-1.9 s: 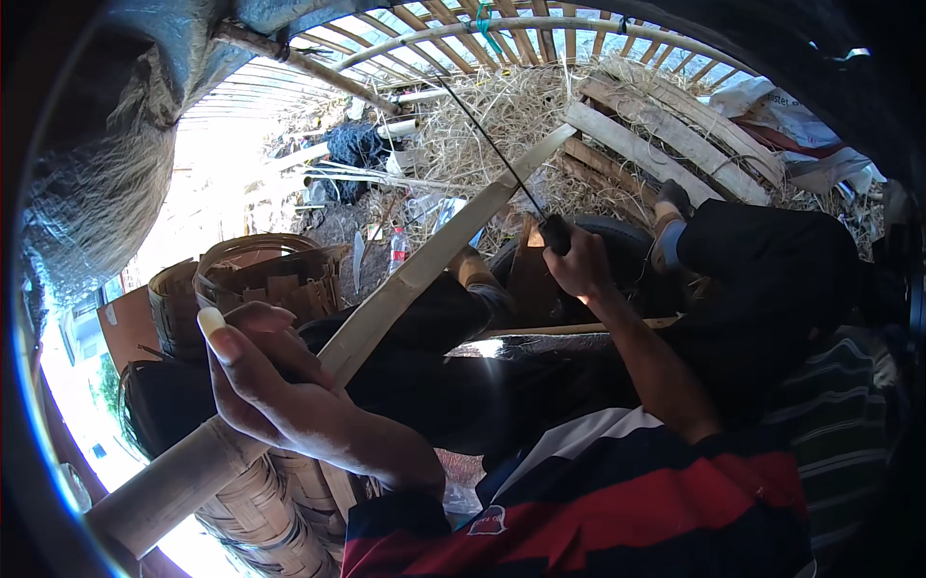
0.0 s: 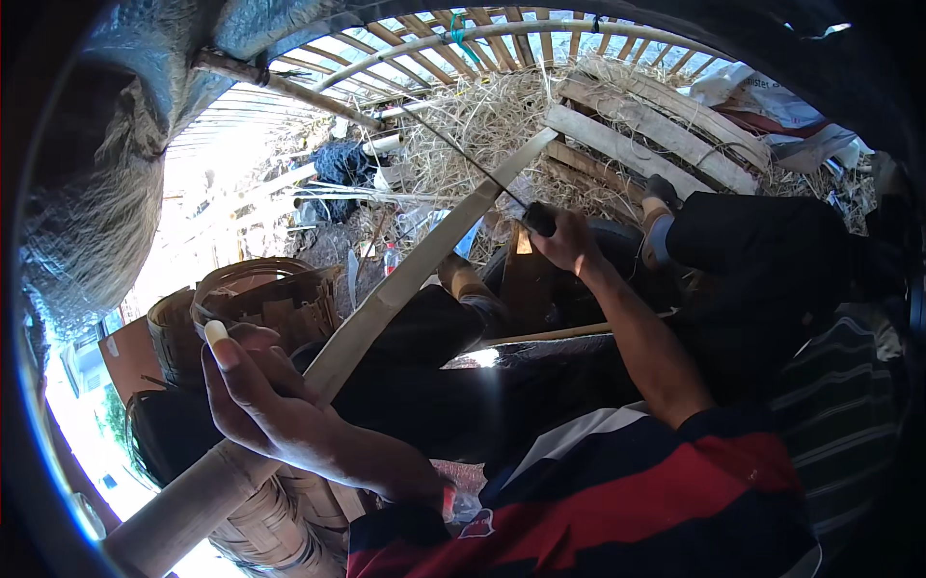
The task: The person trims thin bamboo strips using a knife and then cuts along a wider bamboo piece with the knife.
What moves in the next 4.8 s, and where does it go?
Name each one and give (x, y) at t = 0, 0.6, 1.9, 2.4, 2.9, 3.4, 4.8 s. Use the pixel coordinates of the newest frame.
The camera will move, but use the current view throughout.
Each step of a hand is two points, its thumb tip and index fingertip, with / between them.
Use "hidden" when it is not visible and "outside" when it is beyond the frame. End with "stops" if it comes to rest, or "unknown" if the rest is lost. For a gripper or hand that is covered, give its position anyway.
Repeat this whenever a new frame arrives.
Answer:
long black-handled knife: (480, 169) (475, 164) (504, 151) (496, 152) (503, 147) (534, 142) (488, 129)
long flat bamboo strip: (411, 272) (424, 252) (415, 208) (410, 203) (400, 190) (389, 171) (379, 154)
left hand: (203, 335)/(255, 333) (187, 336)/(239, 331) (145, 259)/(193, 269) (144, 242)/(187, 255) (138, 210)/(172, 235) (131, 173)/(154, 197) (137, 125)/(151, 146)
right hand: (535, 230)/(536, 218) (536, 224)/(539, 217) (547, 217)/(553, 212) (535, 213)/(544, 209) (534, 207)/(541, 203) (540, 204)/(549, 208) (518, 177)/(521, 181)

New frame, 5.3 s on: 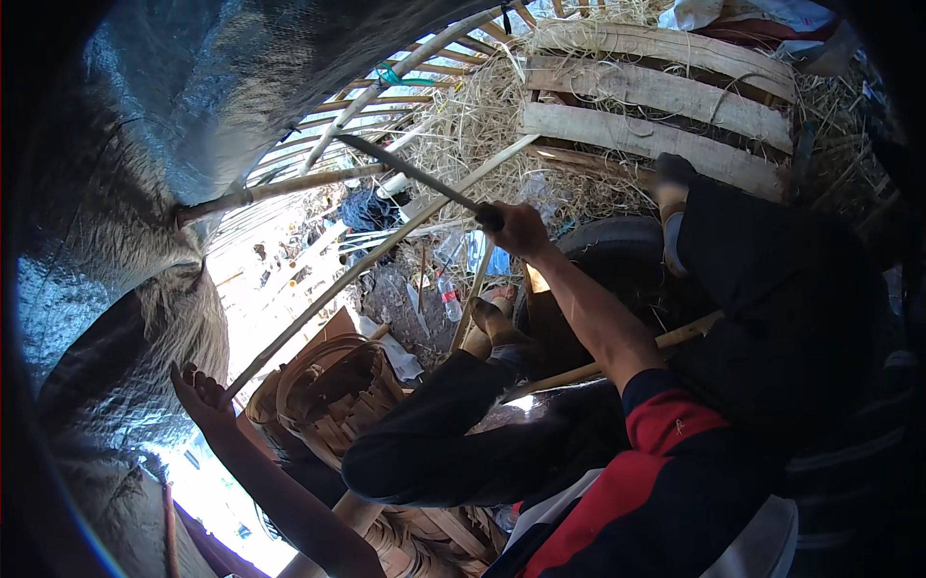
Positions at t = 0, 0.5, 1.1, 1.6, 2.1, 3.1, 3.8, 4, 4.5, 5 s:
long black-handled knife: (428, 182) (446, 189) (467, 167) (374, 199) (461, 154) (415, 172) (423, 184) (427, 183) (495, 150) (439, 170)
left hand: (170, 364)/(190, 368) (162, 352)/(182, 360) (153, 345)/(171, 355) (141, 341)/(161, 352) (150, 346)/(169, 354) (155, 342)/(174, 352) (169, 366)/(188, 370) (166, 364)/(184, 369) (152, 352)/(170, 363) (159, 354)/(175, 361)
right hand: (481, 219)/(489, 216) (497, 228)/(505, 227) (499, 221)/(506, 221) (451, 225)/(458, 218) (500, 210)/(507, 203) (471, 216)/(476, 209) (481, 215)/(491, 212) (488, 214)/(498, 210) (528, 208)/(535, 201) (492, 218)/(497, 211)

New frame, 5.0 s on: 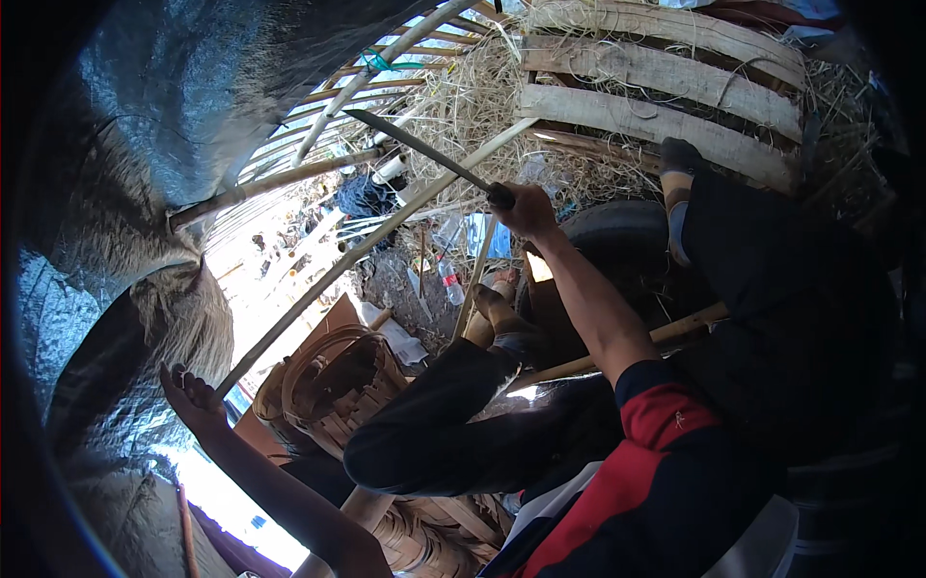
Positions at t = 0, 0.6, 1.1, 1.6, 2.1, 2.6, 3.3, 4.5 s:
long black-handled knife: (435, 156) (412, 163) (363, 186) (440, 142) (476, 133) (487, 131) (466, 136) (511, 129)
long flat bamboo strip: (366, 246) (359, 247) (353, 245) (356, 241) (353, 238) (355, 236) (352, 240) (375, 344)
left hand: (159, 365)/(176, 371) (153, 360)/(170, 367) (141, 357)/(160, 363) (138, 352)/(156, 360) (133, 350)/(150, 357) (131, 347)/(150, 354) (130, 352)/(150, 361) (245, 540)/(236, 511)
right hand: (491, 205)/(497, 196) (468, 209)/(476, 201) (443, 217)/(451, 204) (484, 198)/(493, 188) (513, 187)/(524, 184) (524, 179)/(538, 178) (503, 190)/(516, 186) (530, 182)/(551, 180)

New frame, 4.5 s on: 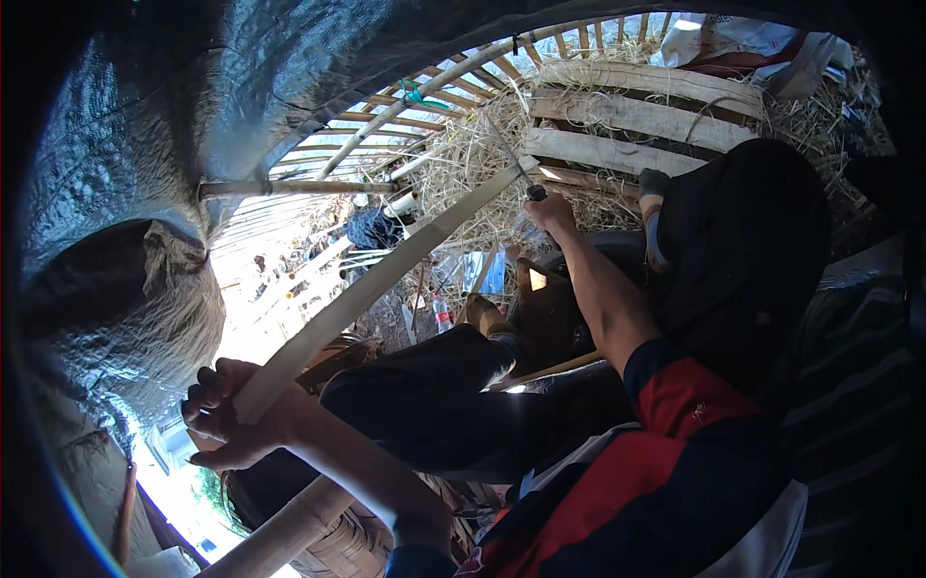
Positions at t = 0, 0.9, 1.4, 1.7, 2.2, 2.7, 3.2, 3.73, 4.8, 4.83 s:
long black-handled knife: (515, 160) (511, 155) (531, 142) (515, 130) (466, 136) (496, 135) (549, 154) (561, 160) stops
long flat bamboo strip: (386, 272) (374, 213) (358, 180) (360, 169) (362, 159) (365, 157) (364, 162) (359, 163) (335, 162) (337, 161)
left hand: (188, 453)/(194, 403) (146, 289)/(180, 318) (142, 296)/(194, 239) (131, 271)/(186, 219) (128, 237)/(180, 208) (119, 237)/(178, 207) (131, 235)/(176, 197) (127, 252)/(180, 203) (144, 235)/(209, 176) (144, 234)/(210, 175)
right hand: (527, 205)/(545, 208) (523, 204)/(536, 209) (542, 180)/(551, 185) (538, 186)/(550, 191) (525, 195)/(527, 183) (542, 190)/(547, 184) (573, 199)/(584, 197) (585, 207)/(599, 212) (594, 219)/(613, 218) (592, 219)/(611, 218)

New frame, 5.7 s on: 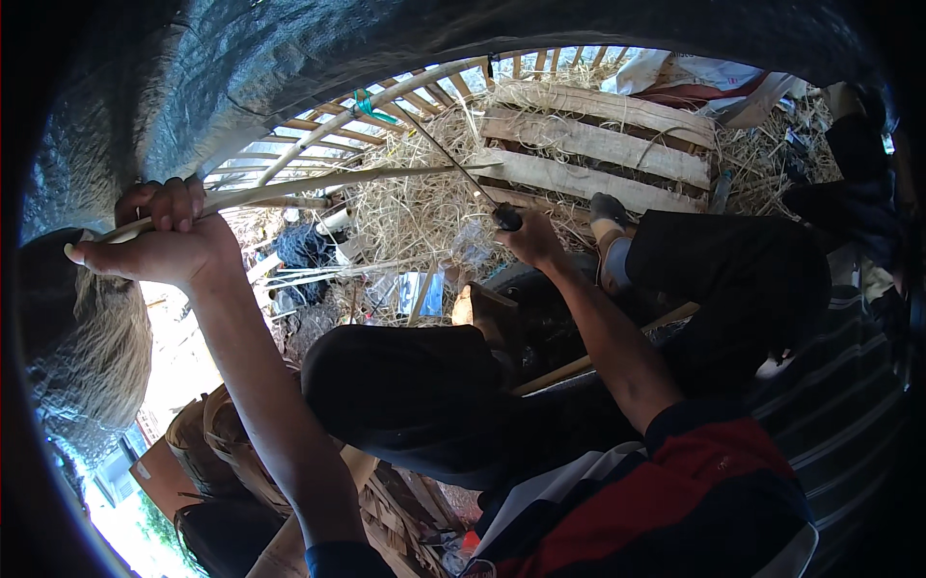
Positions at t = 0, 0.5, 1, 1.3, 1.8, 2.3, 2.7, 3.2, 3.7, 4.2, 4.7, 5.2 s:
long black-handled knife: (462, 171) (464, 169) (499, 179) (520, 186) (471, 174) (500, 183) (515, 184) (467, 173) (480, 173) (520, 184) (530, 190) (522, 185)
long flat bamboo strip: (304, 184) (307, 188) (308, 190) (298, 200) (297, 204) (285, 212) (297, 209) (293, 213) (297, 205) (303, 191) (291, 199) (278, 253)
left hand: (79, 274)/(152, 198) (82, 285)/(148, 209) (79, 283)/(150, 219) (86, 292)/(154, 222) (91, 290)/(162, 234) (97, 306)/(161, 234) (95, 308)/(163, 234) (94, 325)/(155, 240) (89, 313)/(158, 236) (82, 307)/(158, 217) (84, 295)/(160, 213) (88, 333)/(160, 275)
right hand: (502, 236)/(511, 235) (503, 232)/(511, 230) (526, 233)/(540, 232) (542, 239)/(553, 245) (513, 239)/(523, 242) (534, 238)/(545, 237) (539, 233)/(547, 231) (516, 230)/(525, 224) (516, 226)/(528, 220) (545, 233)/(556, 225) (558, 241)/(571, 245) (529, 224)/(539, 229)

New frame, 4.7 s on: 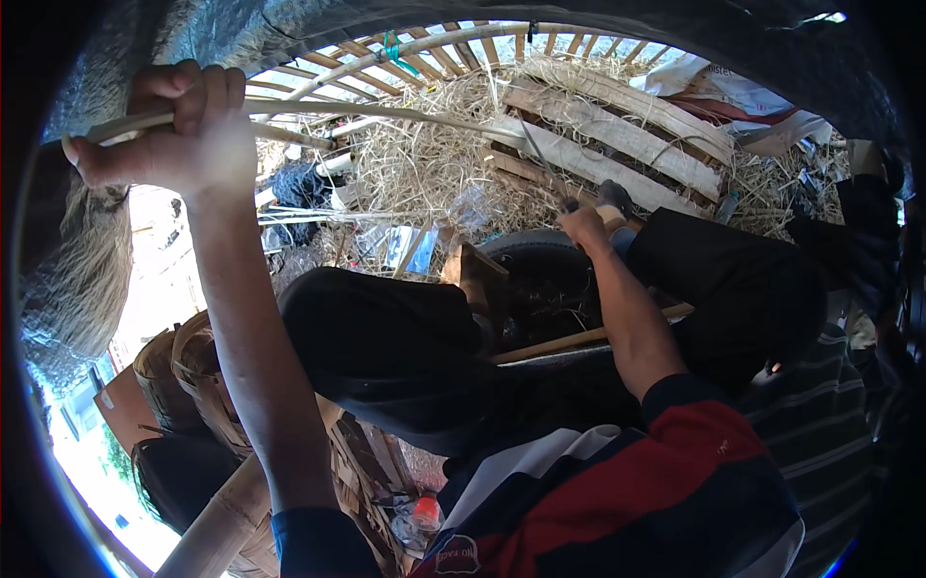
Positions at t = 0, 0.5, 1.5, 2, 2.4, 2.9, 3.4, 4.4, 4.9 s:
long black-handled knife: (544, 165) (541, 156) (442, 273) (453, 277) (455, 287) (488, 270) (381, 403) (419, 331) (482, 292)
long flat bamboo strip: (321, 107) (298, 155) (249, 468) (283, 459) (304, 453) (302, 481) (291, 506) (315, 450) (317, 452)
left hand: (76, 179)/(180, 94) (71, 220)/(163, 160) unknown
right hand: (563, 220)/(574, 227) (539, 195)/(548, 202) (511, 323)/(533, 314) (515, 319)/(535, 306) (511, 326)/(525, 313) (533, 317)/(553, 303) (466, 458)/(469, 440) (508, 381)/(512, 371) (538, 335)/(546, 325)

